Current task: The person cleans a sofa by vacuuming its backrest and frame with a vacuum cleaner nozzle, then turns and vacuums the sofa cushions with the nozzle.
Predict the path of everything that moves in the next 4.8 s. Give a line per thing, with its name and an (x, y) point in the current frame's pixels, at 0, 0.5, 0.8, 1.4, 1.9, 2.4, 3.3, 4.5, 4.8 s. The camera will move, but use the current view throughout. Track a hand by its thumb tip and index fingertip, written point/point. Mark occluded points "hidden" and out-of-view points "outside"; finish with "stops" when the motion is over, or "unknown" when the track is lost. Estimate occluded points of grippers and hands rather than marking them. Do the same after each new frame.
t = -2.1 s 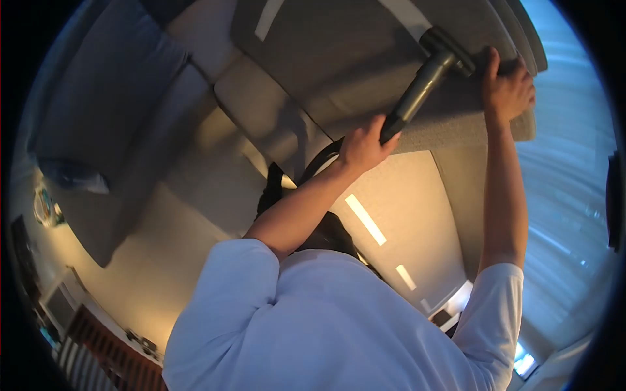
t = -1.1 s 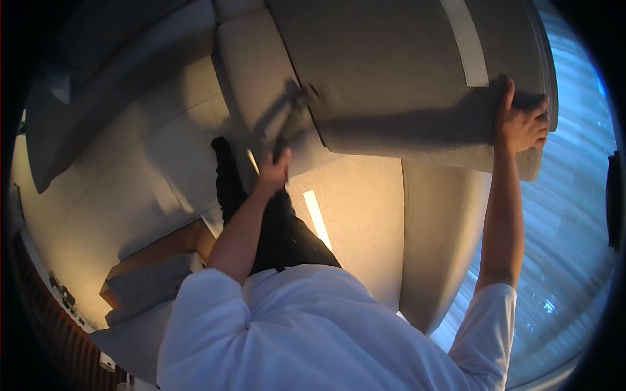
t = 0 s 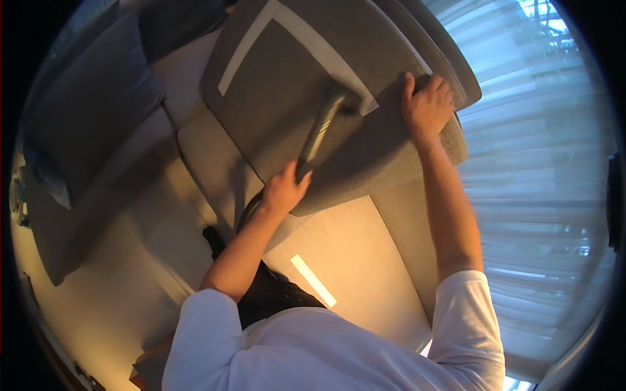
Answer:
dark vacuum nozzle with wand: (323, 127) (337, 103) (343, 79) (316, 109) (311, 114) (305, 92) (232, 166) (220, 147) (283, 35)
gray seat cushion with white strips: (318, 108) (324, 90) (314, 81) (301, 64) (301, 69) (303, 55) (297, 86) (290, 76) (295, 72)
left hand: (308, 176)/(293, 161) (327, 158)/(309, 141) (318, 134)/(302, 116) (292, 168)/(281, 145) (297, 171)/(286, 148) (272, 152)/(263, 140) (222, 190)/(219, 193) (214, 174)/(210, 177) (265, 81)/(252, 82)
right hand: (409, 75)/(432, 78) (414, 61)/(425, 56) (411, 42)/(418, 39) (377, 55)/(396, 33) (330, 80)/(344, 69) (357, 43)/(359, 29) (346, 37)/(356, 13) (334, 24)/outside outside

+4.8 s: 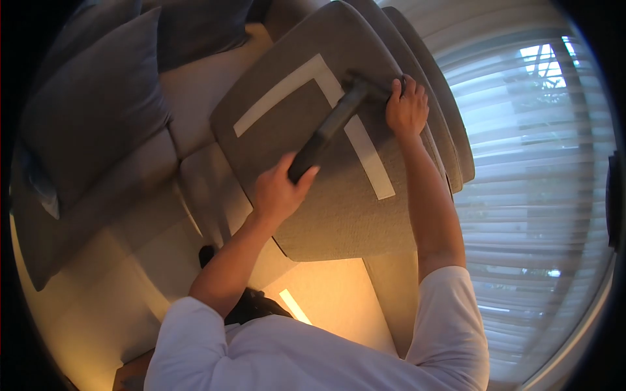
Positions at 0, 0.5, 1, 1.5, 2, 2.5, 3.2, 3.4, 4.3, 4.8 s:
dark vacuum nozzle with wand: (335, 121) (262, 142) (270, 133) (219, 158) (263, 131) (249, 116) (216, 121) (221, 154) (259, 97) (277, 105)
gray seat cushion with white strips: (328, 147) (323, 144) (315, 145) (315, 144) (310, 146) (307, 147) (308, 145) (311, 146) (326, 135) (329, 134)
left hand: (313, 170)/(295, 161) (255, 179)/(243, 177) (264, 172)/(252, 172) (223, 179)/(214, 182) (260, 167)/(249, 167) (251, 151)/(239, 154) (223, 148)/(215, 156) (225, 178)/(217, 183) (261, 131)/(246, 131) (269, 140)/(253, 122)
right hand: (393, 82)/(408, 76) (367, 89)/(398, 70) (366, 90)/(396, 72) (366, 91)/(392, 70) (350, 92)/(362, 67) (349, 93)/(362, 67) (350, 93)/(362, 68) (351, 93)/(364, 69) (352, 91)/(366, 67) (351, 89)/(366, 64)

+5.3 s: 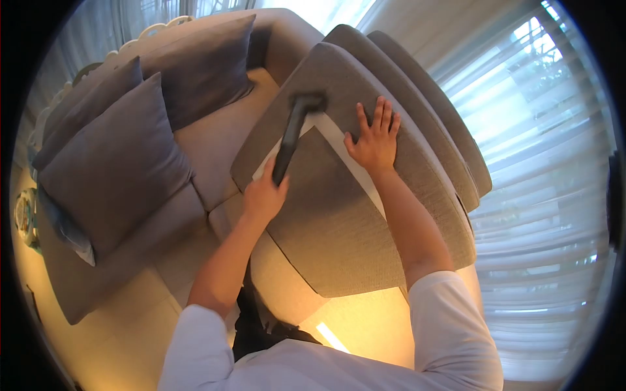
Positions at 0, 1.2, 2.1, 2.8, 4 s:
dark vacuum nozzle with wand: (292, 132) (360, 156) (388, 314) (349, 323) (310, 383)
gray seat cushion with white strips: (337, 181) (370, 194) (430, 261) (439, 282) (390, 365)
left hand: (286, 178)/(273, 153) (358, 216)/(332, 181) (363, 351)/(366, 335) (334, 361)/(325, 344) outside
right hand: (351, 133)/(362, 103) (429, 167)/(439, 148) (479, 252)/(475, 237) (476, 272)/(478, 256) (406, 370)/(414, 334)

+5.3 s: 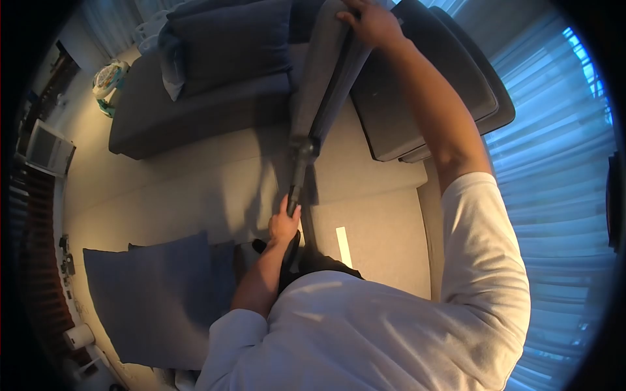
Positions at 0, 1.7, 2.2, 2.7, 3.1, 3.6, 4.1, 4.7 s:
dark vacuum nozzle with wand: (299, 174) (317, 143) (283, 158) (307, 155) (293, 202) (310, 212) (295, 190) (329, 124)
gray seat cushion with white strips: (328, 73) (343, 56) (375, 40) (393, 80) (388, 93) (362, 129) (405, 92) (372, 84)
left hand: (299, 208)/(284, 195) (314, 186)/(302, 172) (285, 213)/(269, 198) (299, 238)/(279, 219) (291, 278)/(269, 258) (314, 271)/(291, 252) (295, 252)/(276, 231) (312, 197)/(293, 164)
right hand: (341, 13)/outside outside (340, 92)/(344, 66) (328, 188)/(332, 159) (440, 14)/(459, 16) (430, 29)/(451, 35) unknown

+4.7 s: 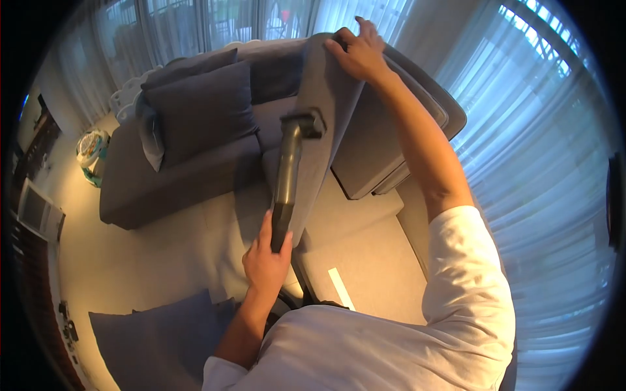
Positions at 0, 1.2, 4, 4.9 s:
dark vacuum nozzle with wand: (290, 174) (315, 139) hidden (266, 209)
gray seat cushion with white strips: (321, 132) (328, 120) hidden (323, 127)
left hand: (288, 236)/(267, 212) (317, 185)/(298, 165) unknown
right hand: (329, 46)/(341, 30) (335, 33)/(342, 25) unknown

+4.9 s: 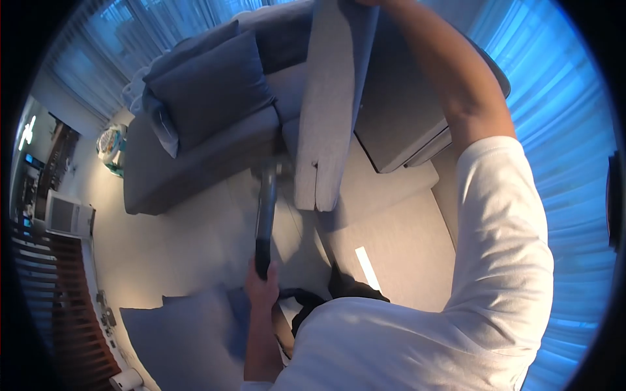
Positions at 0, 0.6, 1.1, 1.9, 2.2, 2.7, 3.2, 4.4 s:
dark vacuum nozzle with wand: (266, 213) (306, 190) (294, 77) (276, 298) (280, 301) (289, 303) (266, 301) (330, 97)
gray seat cushion with white strips: (331, 103) (343, 85) (342, 126) (323, 136) (336, 133) (354, 145) (339, 130) (351, 129)
left hand: (278, 252)/(264, 240) (300, 244)/(283, 223) (302, 189)/(269, 160) (278, 339)/(269, 339) (284, 342)/(272, 342) (288, 340)/(278, 341) (277, 337)/(267, 337) (336, 188)/(301, 152)
right hand: outside outside (353, 12)/(331, 10) (337, 17)/(354, 5) (332, 6)/outside (341, 5)/(358, 3) outside (313, 1)/(323, 4)

